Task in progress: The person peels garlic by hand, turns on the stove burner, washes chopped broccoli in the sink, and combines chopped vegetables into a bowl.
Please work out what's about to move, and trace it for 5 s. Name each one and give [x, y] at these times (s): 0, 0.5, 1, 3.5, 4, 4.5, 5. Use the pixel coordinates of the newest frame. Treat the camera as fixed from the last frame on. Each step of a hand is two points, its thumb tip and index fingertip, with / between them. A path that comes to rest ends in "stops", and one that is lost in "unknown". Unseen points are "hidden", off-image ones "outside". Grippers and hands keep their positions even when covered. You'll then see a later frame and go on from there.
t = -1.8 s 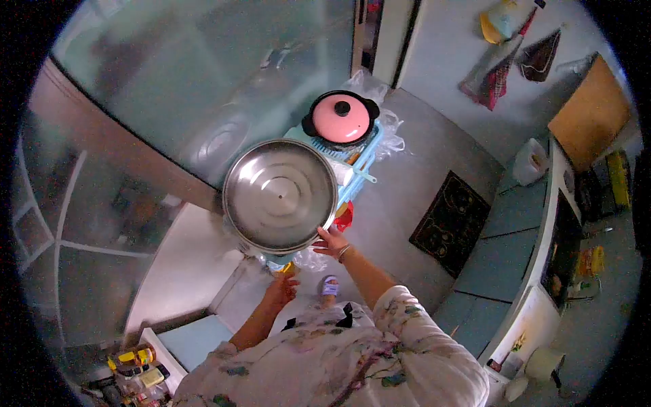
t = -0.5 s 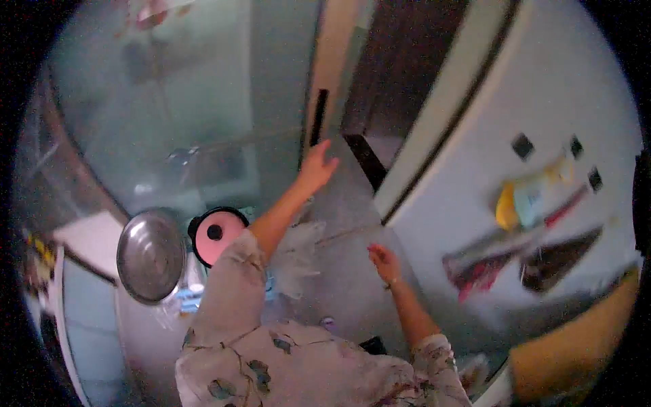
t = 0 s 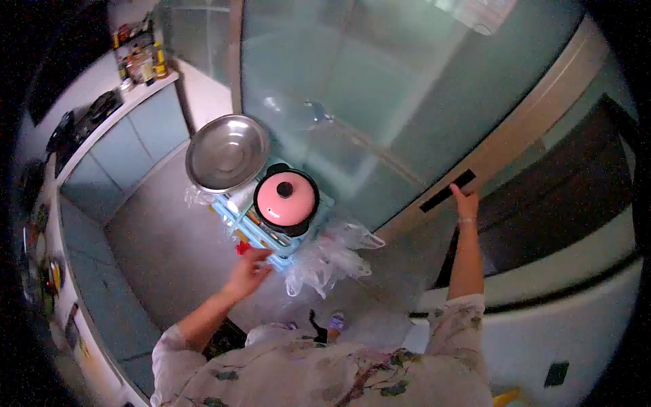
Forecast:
frosted glass sliding door: [381, 102] [377, 106] [411, 131] [494, 230] stops
left hand: [270, 265]/[270, 251] [269, 322]/[266, 316] [295, 311]/[292, 304] [350, 296]/[351, 290] [393, 324]/[395, 320] [372, 336]/[373, 328] [255, 363]/[249, 353]
right hand: [452, 179]/[465, 176] [446, 192]/[458, 193] [485, 231]/[491, 235] [508, 336]/[508, 335] [518, 391]/[530, 391] [529, 363]/[537, 366] [285, 332]/[278, 325]

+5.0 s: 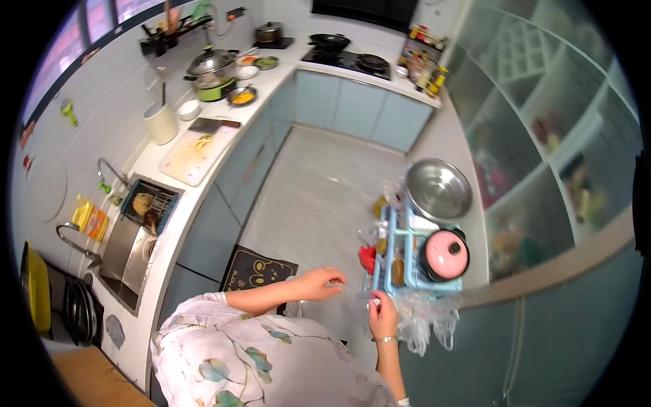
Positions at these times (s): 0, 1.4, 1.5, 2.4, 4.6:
left hand: [341, 290]/[345, 282] [329, 86]/[330, 85] [332, 82]/[332, 82] [364, 76]/[364, 77] [358, 76]/[357, 79]
right hand: [373, 302]/[378, 294] [359, 99]/[359, 98] [362, 98]/[362, 98] [412, 91]/[409, 101] unknown

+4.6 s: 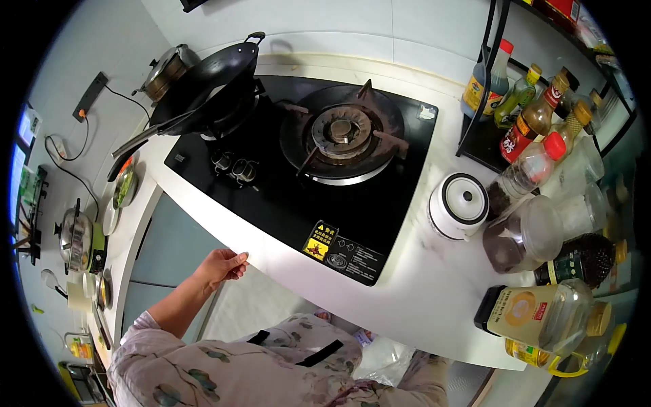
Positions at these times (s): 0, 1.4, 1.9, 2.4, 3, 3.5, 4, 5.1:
light blue cabinet door: [463, 385] [463, 385] [463, 385] [446, 387] hidden hidden hidden hidden
left hand: [246, 250]/[245, 261] [247, 250]/[244, 261] [247, 249]/[244, 261] [250, 249]/[246, 262] [180, 246]/[184, 252] [163, 239]/[167, 245] [139, 243]/[144, 247] [89, 368]/[88, 366]

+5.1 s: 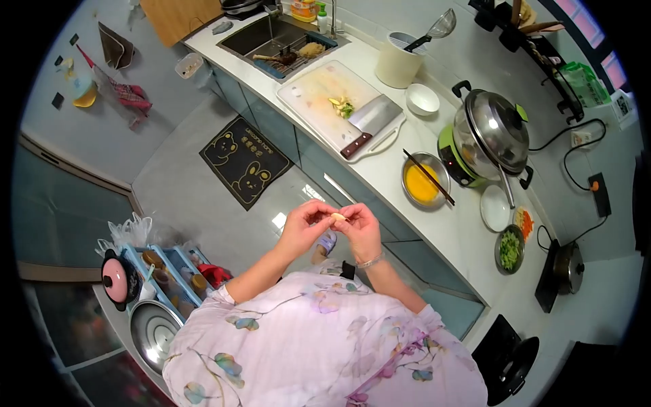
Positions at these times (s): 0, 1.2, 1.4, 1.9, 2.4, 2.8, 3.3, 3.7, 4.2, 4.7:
garlic clove: [339, 217] [313, 52] [329, 48] [351, 55] [369, 61] hidden hidden hidden hidden hidden
left hand: [332, 217]/[335, 211] [307, 50]/[307, 47] [329, 48]/[327, 47] [371, 67]/[367, 68] [368, 53]/[367, 54] [369, 162]/[368, 167] [388, 307]/[374, 301] [412, 364]/[413, 364] [408, 394]/[410, 391] outside
right hand: [338, 218]/[346, 210] [334, 107]/[335, 106] [342, 118]/[342, 118] [334, 177]/[334, 177] [323, 204]/[323, 201] [326, 286]/[319, 283] [346, 364]/[345, 361] [301, 400]/[299, 404] outside outside

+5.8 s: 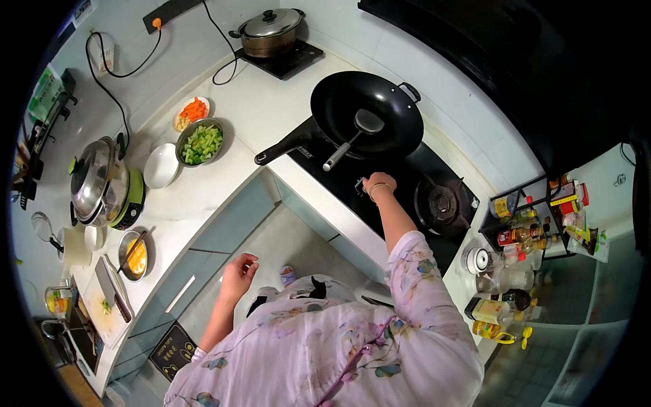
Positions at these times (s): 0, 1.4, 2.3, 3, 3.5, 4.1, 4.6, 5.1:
left hand: [257, 263]/[255, 258] [249, 245]/[246, 240] [259, 248]/[256, 243] [252, 257]/[250, 252] [255, 260]/[252, 254] [305, 257]/[306, 250] [281, 266]/[281, 261] [261, 320]/[258, 316]
right hand: [364, 177]/[374, 182] [364, 188]/[368, 181] [368, 189]/[368, 181] [368, 183]/[366, 180] [367, 183]/[367, 182] [371, 184]/[370, 180] [369, 182]/[367, 182] [369, 188]/[363, 182]

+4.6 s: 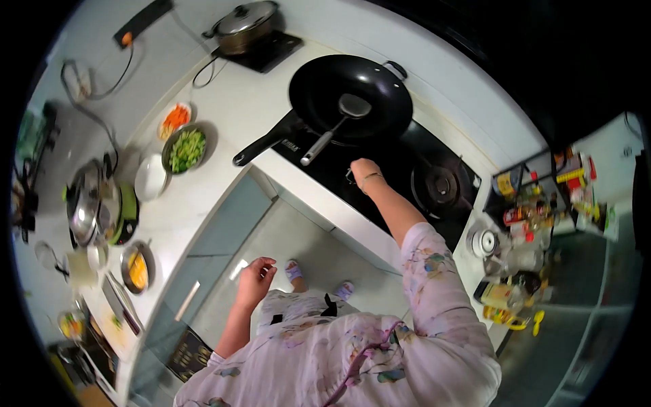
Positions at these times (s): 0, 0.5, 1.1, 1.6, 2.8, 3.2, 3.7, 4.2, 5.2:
left hand: [273, 268]/[272, 262] [262, 322]/[258, 318] [269, 345]/[266, 342] [266, 343]/[262, 341] [228, 306]/[224, 301] [220, 280]/[217, 275] [122, 139]/[100, 133] unknown
right hand: [359, 169]/[357, 169] [360, 176]/[353, 171] [359, 179]/[349, 175] [359, 179]/[349, 174] [355, 173]/[352, 170] [357, 175]/[353, 171] [346, 213]/[349, 209] [420, 303]/[425, 304] [399, 335]/[398, 334]

